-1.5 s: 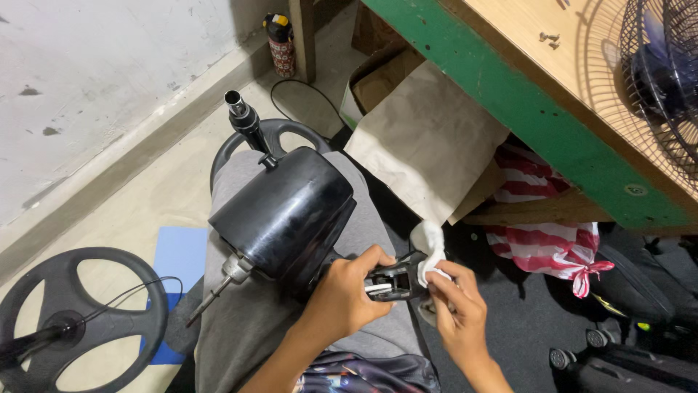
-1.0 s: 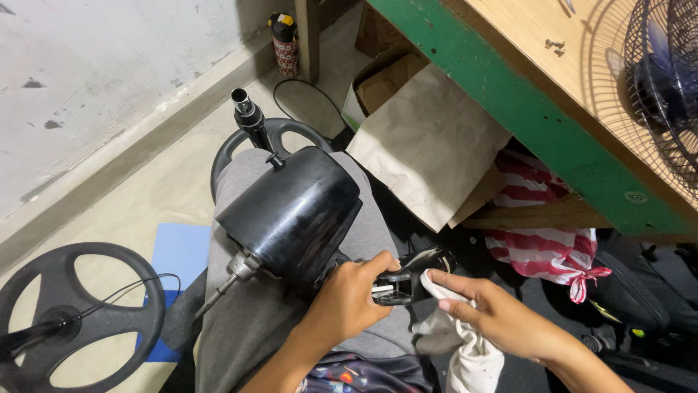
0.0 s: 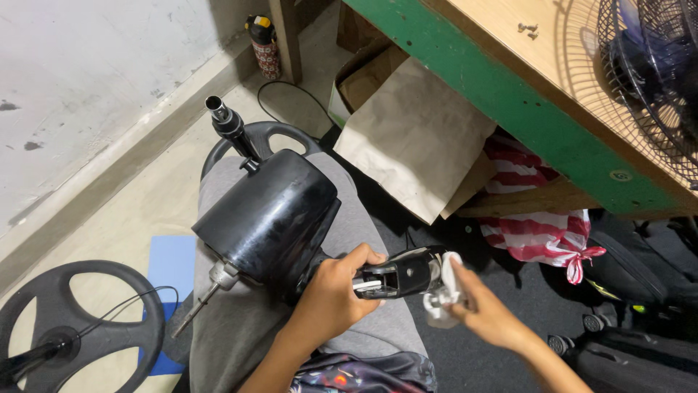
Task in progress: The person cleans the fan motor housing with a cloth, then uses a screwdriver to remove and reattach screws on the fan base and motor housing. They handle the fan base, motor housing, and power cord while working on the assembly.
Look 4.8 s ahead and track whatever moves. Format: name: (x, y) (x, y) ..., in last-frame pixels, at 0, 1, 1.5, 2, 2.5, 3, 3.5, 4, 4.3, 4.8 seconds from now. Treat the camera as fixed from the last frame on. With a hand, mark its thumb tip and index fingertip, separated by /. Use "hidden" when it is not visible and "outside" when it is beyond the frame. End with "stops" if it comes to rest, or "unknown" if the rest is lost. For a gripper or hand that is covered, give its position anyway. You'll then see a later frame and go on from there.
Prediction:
black fan motor housing: (268, 221) (268, 217) (271, 218) (268, 220) (267, 211) (276, 221) (212, 248) (162, 246) (144, 243) (158, 217)
black fan neck column: (407, 274) (405, 266) (410, 267) (396, 266) (384, 266) (389, 286) (374, 308) (381, 320) (362, 313) (336, 304)
white cloth: (444, 295) outside outside stops
left hand: (386, 298)/(380, 264) (384, 291)/(369, 261) (388, 292)/(377, 265) (384, 291)/(370, 259) (243, 188)/(215, 145) (269, 237)/(233, 176) (178, 284)/(183, 213) (94, 275)/(129, 217) (89, 255)/(117, 209) (105, 224)/(130, 197)
right hand: (447, 307)/(448, 254) outside (511, 44)/(513, 30) (414, 300)/(378, 226) (381, 292)/(378, 253) (388, 319)/(387, 271) (366, 349)/(363, 309) (317, 339)/(301, 312) (290, 324)/(282, 306) (303, 219)/(291, 247)

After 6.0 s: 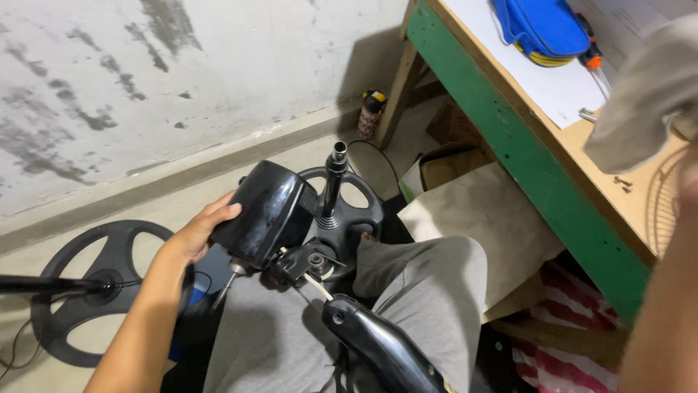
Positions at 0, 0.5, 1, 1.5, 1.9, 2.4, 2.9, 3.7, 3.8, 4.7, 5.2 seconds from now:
black fan motor housing: (267, 215) (276, 226) (296, 215) (287, 217) (290, 215) (281, 206) (279, 206) (277, 202) (276, 202) (278, 208) (286, 215)
white cloth: hidden (316, 274) (330, 271) (366, 254) (332, 276) (350, 276) (325, 268) (379, 253) (382, 249) (297, 334) (327, 329)
left hand: (237, 208)/(251, 191) (252, 220)/(265, 191) (306, 219)/(267, 186) (289, 213)/(262, 189) (289, 209)/(263, 189) (267, 192)/(258, 191) (267, 192)/(253, 190) (257, 185)/(255, 190) (257, 184)/(254, 189) (264, 193)/(252, 192) (292, 207)/(249, 189)

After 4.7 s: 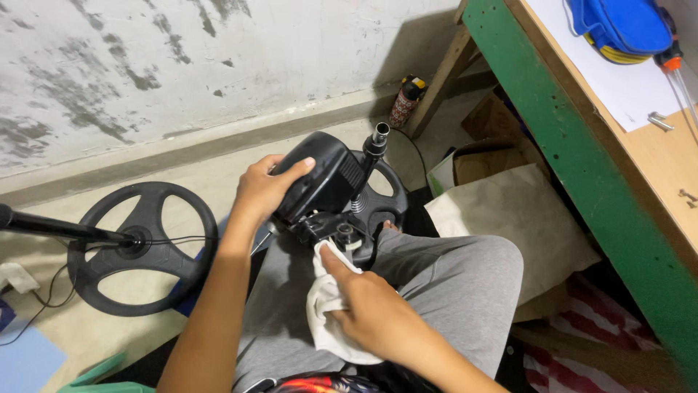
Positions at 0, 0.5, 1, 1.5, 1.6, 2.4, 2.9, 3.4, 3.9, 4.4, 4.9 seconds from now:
black fan motor housing: (318, 181) (328, 190) (354, 191) (351, 189) (344, 188) (326, 182) (329, 185) (326, 181) stops
white cloth: (329, 306) (358, 305) (374, 299) (413, 292) (429, 280) (412, 262) (370, 258) (370, 251) (372, 241) (468, 208) (536, 141)
left hand: (309, 164)/(293, 163) (336, 181)/(293, 159) (365, 200)/(319, 160) (362, 192)/(315, 163) (353, 188)/(312, 158) (318, 173)/(305, 170) (320, 183)/(312, 165) (308, 163)/(314, 170) (309, 157)/(313, 171) (306, 156)/(310, 176) (312, 159)/(309, 170)
right hand: (340, 316)/(328, 245) (348, 291)/(337, 275) (373, 277)/(366, 270) (436, 261)/(419, 268) (461, 256)/(441, 259) (443, 246)/(417, 238) (365, 233)/(356, 238) (371, 228)/(358, 225) (377, 226)/(366, 216) (518, 196)/(510, 163) unknown

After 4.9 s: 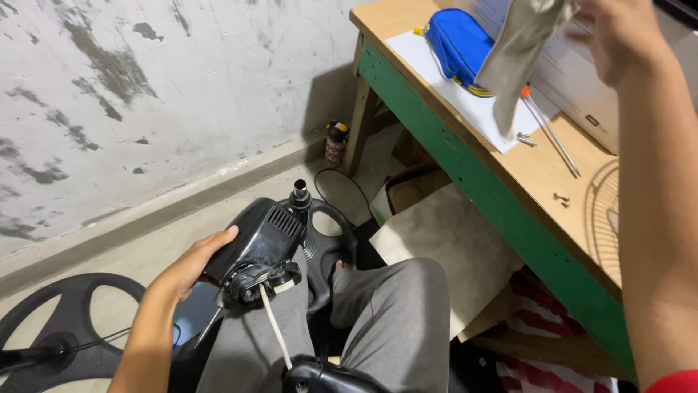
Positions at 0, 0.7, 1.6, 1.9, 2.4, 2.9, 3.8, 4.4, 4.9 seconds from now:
black fan motor housing: (256, 242) (256, 243) (283, 257) (286, 253) (268, 251) (253, 250) (247, 250) (248, 252) (253, 253)
white cloth: (433, 170) (484, 90) stops
orange and black screwdriver: (537, 111) (552, 69) (459, 275) (455, 256) (429, 343) outside (408, 366) (391, 386) (382, 367)
left hand: (232, 230)/(238, 237) (234, 230)/(240, 245) (293, 254)/(250, 233) (295, 252)/(253, 232) (264, 243)/(249, 239) (236, 237)/(238, 242) (227, 240)/(230, 246) (230, 244)/(231, 241) (240, 246)/(235, 238)

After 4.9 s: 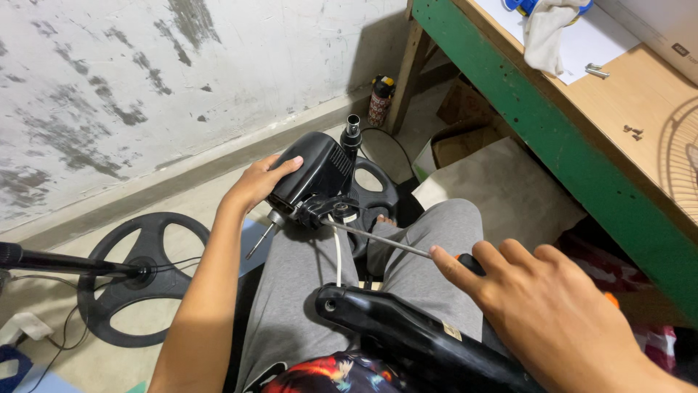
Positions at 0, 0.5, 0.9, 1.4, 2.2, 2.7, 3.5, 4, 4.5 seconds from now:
orange and black screwdriver: (436, 258) (474, 250) (464, 238) (452, 239) (494, 207) (466, 247) (446, 301) (429, 280) (432, 268)
left hand: (301, 163)/(292, 163) (303, 165)/(295, 165) (303, 165)/(293, 165) (304, 164)/(294, 164) (302, 166)/(291, 164) (300, 165)/(291, 164) (289, 160)/(288, 162) (287, 158)/(286, 162) (298, 160)/(291, 163)
right hand: (506, 288)/(446, 244) (536, 276)/(477, 234) (524, 274)/(460, 226) (503, 269)/(444, 222) (535, 270)/(483, 200) (503, 276)/(469, 228) (472, 318)/(443, 296) (449, 299)/(421, 276) (446, 292)/(420, 258)

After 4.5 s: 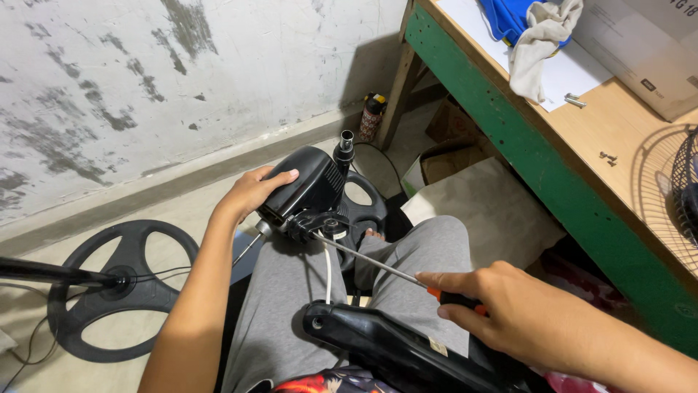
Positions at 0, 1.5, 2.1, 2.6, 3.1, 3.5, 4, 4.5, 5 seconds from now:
black fan motor housing: (302, 189) (315, 183) (302, 180) (301, 182) (300, 185) (308, 187) (340, 191) (360, 197) (357, 195)
orange and black screwdriver: (425, 287) (444, 298) (443, 281) (433, 310) (423, 296) (435, 284) (468, 314) (473, 334) (468, 336)
left hand: (294, 175)/(285, 178) (319, 176)/(296, 173) (302, 167)/(287, 172) (287, 171)/(285, 175) (286, 172)/(287, 178) (300, 174)/(294, 173) (344, 184)/(320, 177) (373, 199)/(338, 171) (368, 197)/(333, 174)
right hand: (439, 312)/(414, 277) (441, 329)/(454, 315) (456, 293)/(457, 281) (450, 341)/(441, 332) (433, 318)/(464, 337) (453, 310)/(479, 324) (473, 347)/(513, 359) (474, 363)/(494, 369) (466, 364)/(489, 369)

